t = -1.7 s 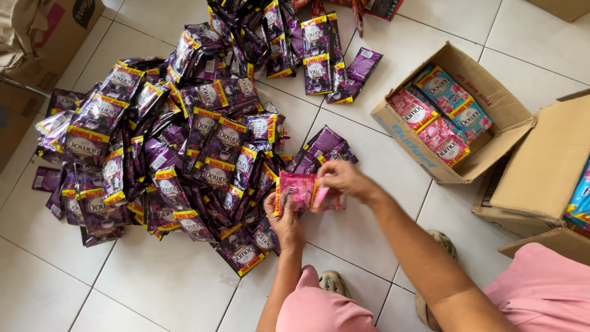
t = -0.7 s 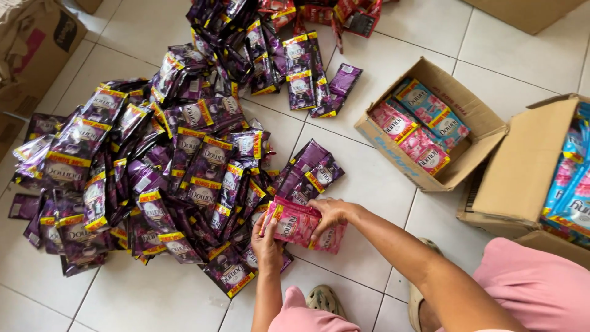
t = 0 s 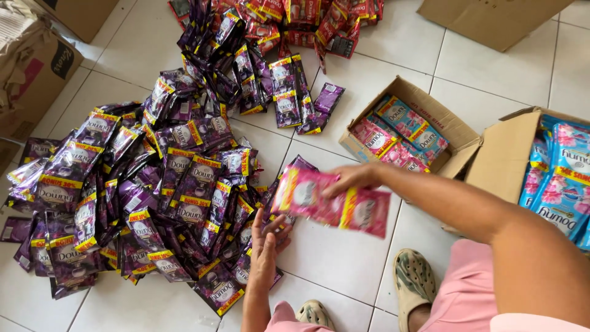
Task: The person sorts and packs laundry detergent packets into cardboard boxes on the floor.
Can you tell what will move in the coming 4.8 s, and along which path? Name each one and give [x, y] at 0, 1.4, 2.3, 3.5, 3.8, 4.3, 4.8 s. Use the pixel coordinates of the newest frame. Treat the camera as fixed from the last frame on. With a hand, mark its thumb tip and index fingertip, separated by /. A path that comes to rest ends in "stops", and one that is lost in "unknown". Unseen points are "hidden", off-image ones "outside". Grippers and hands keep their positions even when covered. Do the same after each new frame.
pink Downy sachet strip: [334, 201] [411, 154] [411, 155] [387, 147] stops
purple Downy sachet strip: [275, 198] [275, 198] [275, 198] [275, 198] [275, 198] [254, 233] [246, 239]
left hand: [268, 233]/[258, 211] [401, 138]/[408, 120] [405, 145]/[409, 134] [324, 234]/[333, 230] [289, 257]/[295, 248] [244, 262]/[230, 256] [247, 234]/[248, 235]
right hand: [327, 194]/[319, 191] [397, 143]/[389, 135] [408, 163]/[414, 153] [379, 146]/[384, 130] [359, 152]/[362, 147] [287, 259]/[279, 249] [279, 252]/[280, 242]

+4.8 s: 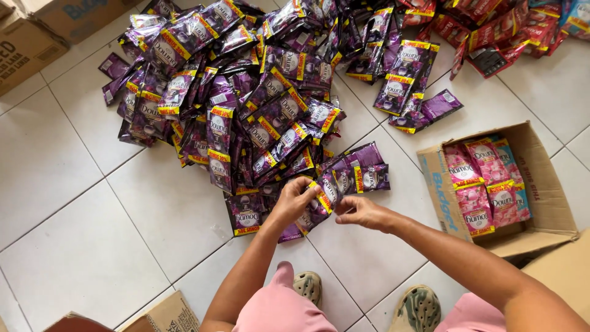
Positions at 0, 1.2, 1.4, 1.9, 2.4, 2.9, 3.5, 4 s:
purple Downy sachet strip: [326, 193] [364, 181] [356, 190] [351, 187] [343, 191] [341, 206] [335, 218] [341, 201]
left hand: [319, 188]/[317, 190] [337, 238]/[363, 215] [336, 241]/[356, 229] [334, 231]/[355, 233] [323, 221]/[344, 226] [316, 206]/[348, 217] [314, 210]/[339, 219] [319, 215]/[319, 221]
right hand: [336, 220]/[336, 212] [379, 126]/[383, 121] [385, 124]/[400, 123] [372, 162]/[383, 149] [361, 185]/[361, 172] [349, 220]/[346, 203] [353, 254]/[341, 213] [349, 201]/[345, 195]

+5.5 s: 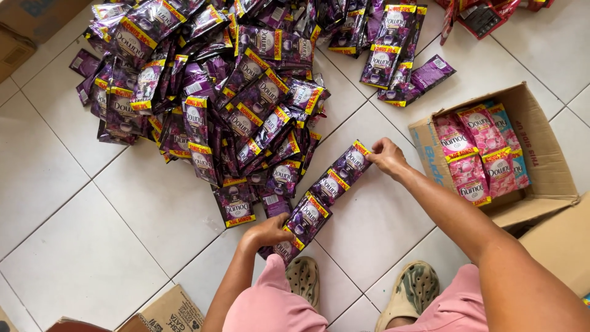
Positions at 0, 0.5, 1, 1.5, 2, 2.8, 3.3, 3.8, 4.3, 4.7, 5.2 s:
purple Downy sachet strip: [320, 198] [333, 194] [311, 225] [321, 212] [329, 209] [335, 214] [330, 215] [327, 220] [324, 220] [294, 235] [254, 233]
left hand: [293, 239]/[290, 220] [306, 221]/[297, 208] [316, 217]/[304, 194] [305, 202]/[309, 198] [305, 199]/[300, 190] [318, 204]/[315, 207] [317, 207]/[316, 204] [313, 204]/[315, 205] [312, 205]/[307, 204] [293, 209]/[281, 198] [278, 204]/[270, 192]
right hand: [367, 157]/[374, 150] [385, 131]/[381, 128] [335, 186]/[327, 177] [320, 242]/[314, 232] [329, 203]/[345, 189] [328, 201]/[335, 202] [325, 205]/[336, 196] [319, 203]/[327, 202] [318, 203]/[325, 199] [324, 152]/[329, 139] [319, 130]/[315, 125]

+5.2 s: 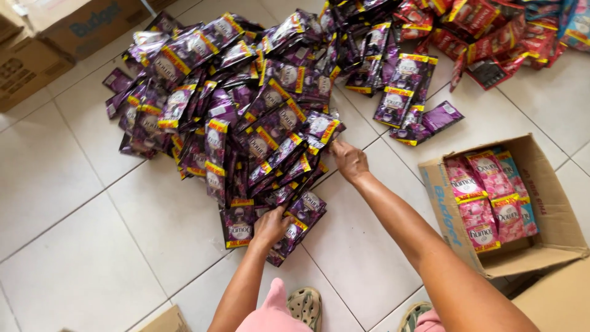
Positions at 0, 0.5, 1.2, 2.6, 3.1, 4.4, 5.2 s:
purple Downy sachet strip: [295, 226] [258, 249] [298, 240] stops
pink Downy sachet strip: hidden hidden [335, 169] [349, 181] [455, 167] [531, 216] [443, 289]
left hand: [293, 218]/[285, 205] [307, 230]/[308, 220] [326, 253]/[323, 232] [355, 169]/[349, 162] [450, 201]/[458, 198] [413, 230]/[401, 222] [503, 310]/[455, 292]
right hand: [337, 150]/[334, 146] [328, 146]/[336, 135] [365, 186]/[358, 184] [412, 233]/[404, 205] [489, 144]/[430, 166] outside [486, 292]/[450, 265]

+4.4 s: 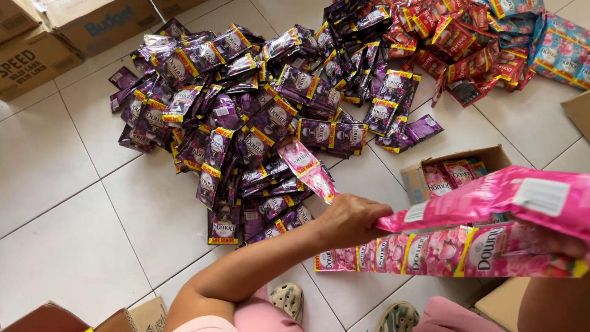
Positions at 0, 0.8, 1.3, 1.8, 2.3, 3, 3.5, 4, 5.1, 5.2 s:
pink Downy sachet strip: [498, 217] [416, 275] [353, 189] [360, 194] [362, 192] [434, 199] [436, 192] [411, 198] [388, 190] [385, 194]
left hand: [393, 227]/[383, 220] [460, 282]/[425, 275] [352, 162]/[340, 165] [374, 194]/[376, 160] [360, 161]/[359, 149] [382, 231]/[387, 194] [350, 285]/[358, 268] [311, 275]/[309, 275] [304, 264]/[323, 254] [309, 260]/[322, 261]
right hand: outside/[580, 191] [455, 280]/[425, 258] [422, 211]/[404, 207] [396, 163]/[393, 135] [380, 178]/[374, 171] [539, 151]/[511, 132] unknown

